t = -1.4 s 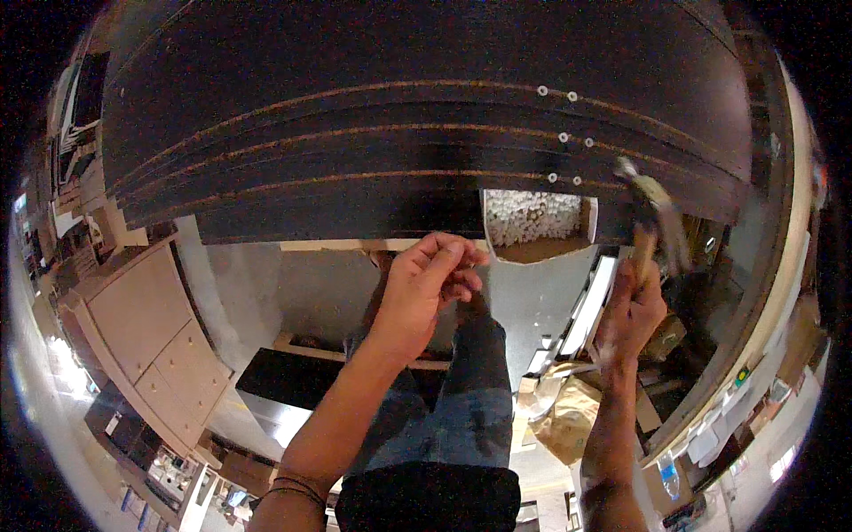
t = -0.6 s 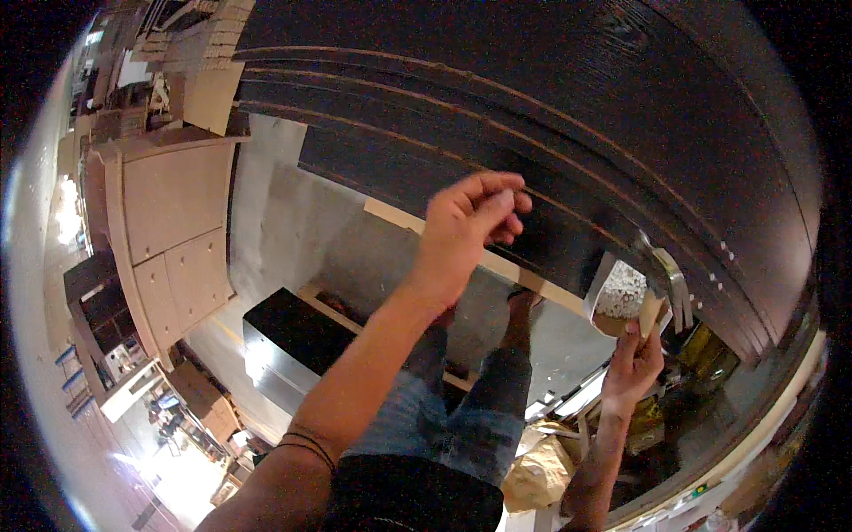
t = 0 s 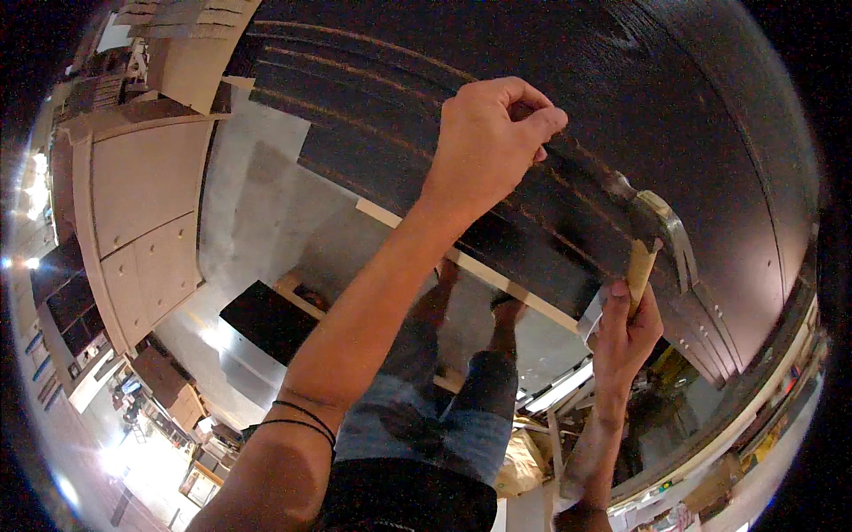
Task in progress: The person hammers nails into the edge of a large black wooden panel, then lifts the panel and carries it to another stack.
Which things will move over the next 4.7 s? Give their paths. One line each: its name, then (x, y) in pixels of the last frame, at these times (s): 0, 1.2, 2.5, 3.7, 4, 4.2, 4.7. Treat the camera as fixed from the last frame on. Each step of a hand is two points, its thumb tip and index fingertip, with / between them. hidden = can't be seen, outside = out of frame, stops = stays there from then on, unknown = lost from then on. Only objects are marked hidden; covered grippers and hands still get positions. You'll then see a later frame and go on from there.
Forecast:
claw hammer with wooden handle: (644, 253) (599, 173) (615, 198) (582, 401) (585, 398) (595, 401) (621, 412)
left hand: (554, 117)/(549, 123) (499, 111)/(510, 96) (519, 135)/(526, 103) (607, 308)/(609, 293) (612, 311)/(607, 306) (628, 320)/(625, 328) (662, 357)/(680, 336)
right hand: (619, 281)/(614, 300) (606, 219)/(618, 234) (602, 250)/(612, 267) (575, 420)/(571, 427) (578, 416)/(575, 423) (585, 415)/(583, 423) (602, 421)/(601, 426)

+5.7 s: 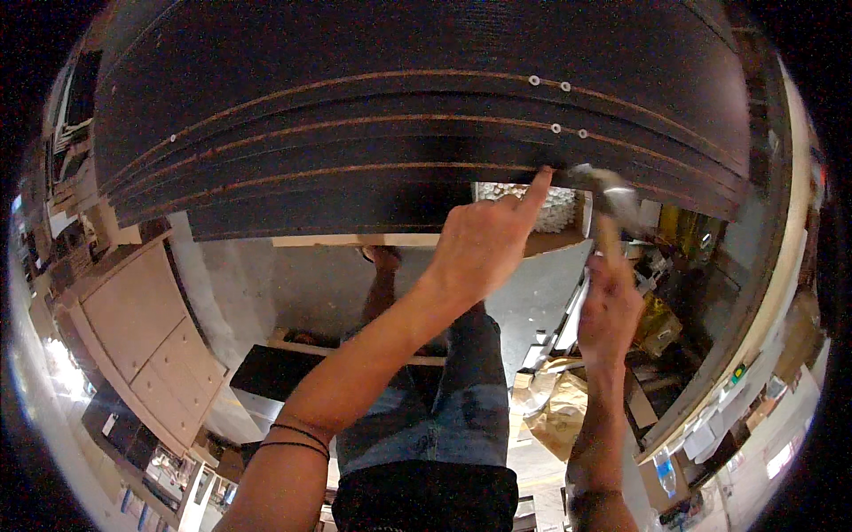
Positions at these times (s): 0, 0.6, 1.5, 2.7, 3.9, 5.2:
claw hammer with wooden handle: (607, 229) (611, 223) (635, 186) (319, 126) (267, 113) (312, 162)
left hand: (519, 229)/(542, 172) (529, 233)/(536, 192) (418, 265)/(434, 279) (204, 132)/(219, 125) (199, 194)/(214, 188) (229, 149)/(238, 144)
right hand: (608, 265)/(604, 276) (599, 255)/(600, 260) (619, 216)/(621, 237) (318, 220)/(344, 218) (286, 171)/(307, 173) (325, 228)/(349, 243)

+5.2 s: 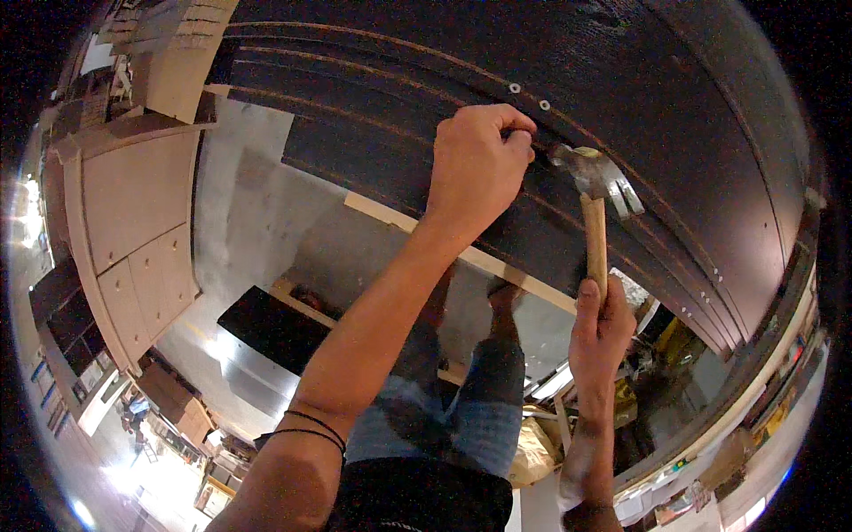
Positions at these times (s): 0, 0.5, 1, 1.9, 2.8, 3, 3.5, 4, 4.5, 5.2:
claw hammer with wooden handle: (594, 215) (601, 204) (628, 196) (585, 184) (608, 246) (606, 239) (623, 232) (608, 200) (592, 199) (592, 198)
left hand: (526, 133)/(527, 132) (519, 131)/(520, 123) (438, 181)/(455, 174) (484, 189)/(497, 182) (551, 139)/(551, 142) (545, 139)/(548, 138) (481, 159)/(497, 145) (473, 198)/(486, 207) (469, 204)/(483, 208) (478, 185)/(492, 178)
right hand: (590, 282)/(586, 297) (598, 277)/(596, 282) (599, 262)/(603, 266) (590, 254)/(601, 265) (600, 306)/(596, 317) (601, 300)/(597, 312) (601, 289)/(609, 288) (608, 270)/(611, 276) (602, 272)/(610, 279) (598, 268)/(606, 276)

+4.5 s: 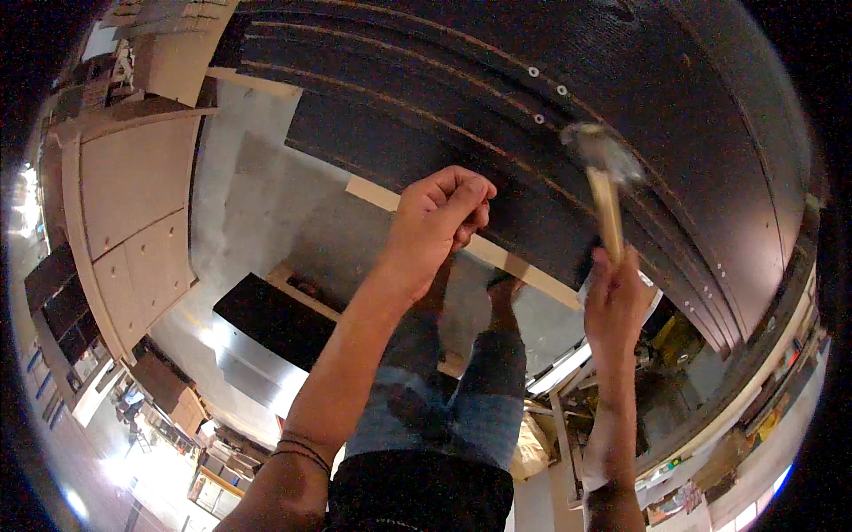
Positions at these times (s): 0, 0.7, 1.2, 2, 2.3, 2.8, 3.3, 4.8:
claw hammer with wooden handle: (603, 190) (603, 190) (602, 220) (644, 229) (595, 198) (566, 197) (586, 192) (597, 215)
left hand: (484, 188)/(497, 193) (495, 169)/(508, 164) (520, 153)/(521, 150) (479, 150)/(489, 150) (435, 216)/(446, 203) (461, 220)/(472, 225) (488, 200)/(497, 189) (475, 121)/(479, 133)
right hand: (612, 262)/(619, 270) (607, 259)/(614, 267) (592, 281)/(592, 294) (608, 289)/(610, 282) (591, 259)/(600, 270) (580, 258)/(595, 264) (590, 255)/(599, 268) (597, 278)/(607, 284)

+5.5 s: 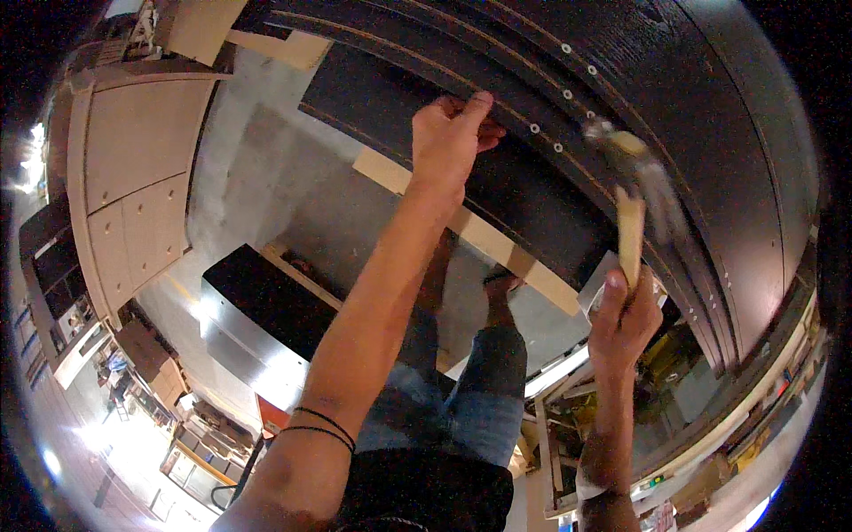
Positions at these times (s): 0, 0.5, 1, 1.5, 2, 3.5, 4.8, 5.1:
claw hammer with wooden handle: (631, 217) (587, 203) (621, 215) (583, 186) (612, 347) hidden (635, 319) (635, 319)
bundle of long black wooden panels: (663, 130) (663, 130) (663, 130) (663, 130) (663, 130) (628, 210) (594, 424) (568, 456)
left hand: (484, 95)/(487, 107) (483, 92)/(487, 105) (542, 131)/(515, 114) (497, 116)/(511, 121) (494, 110)/(484, 108) (441, 131)/(468, 130) (617, 83)/(611, 104) (727, 181)/(704, 192)
right hand: (605, 266)/(614, 276) (590, 258)/(601, 265) (602, 265)/(604, 280) (585, 250)/(596, 264) (602, 372)/(607, 372) (708, 368)/(698, 361) (617, 529)/(629, 506) outside

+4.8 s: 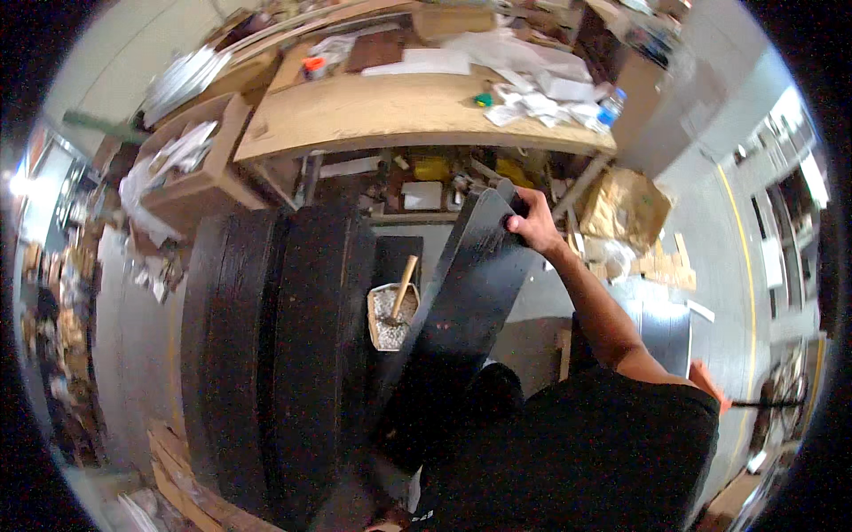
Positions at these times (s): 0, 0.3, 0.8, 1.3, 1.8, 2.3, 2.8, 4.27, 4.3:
bundle of long black wooden panels: (446, 332) (471, 345) (558, 373) (541, 333) (587, 184) (667, 188) (719, 247) (709, 326) (709, 325)
left hand: (294, 459)/(302, 441) (279, 419)/(291, 406) (328, 327)/(341, 326) (430, 217)/(436, 230) (603, 119)/(615, 121) (708, 186)/(716, 191) (747, 239)/(745, 251) (737, 357)/(722, 353) (735, 358)/(720, 352)
right hand: (499, 224)/(493, 194) (617, 248)/(567, 207) (683, 293)/(662, 281) (686, 409)/(683, 392) (620, 483)/(628, 466) (538, 455)/(556, 450) (518, 365)/(533, 379) (664, 194)/(646, 196) (665, 196)/(648, 197)

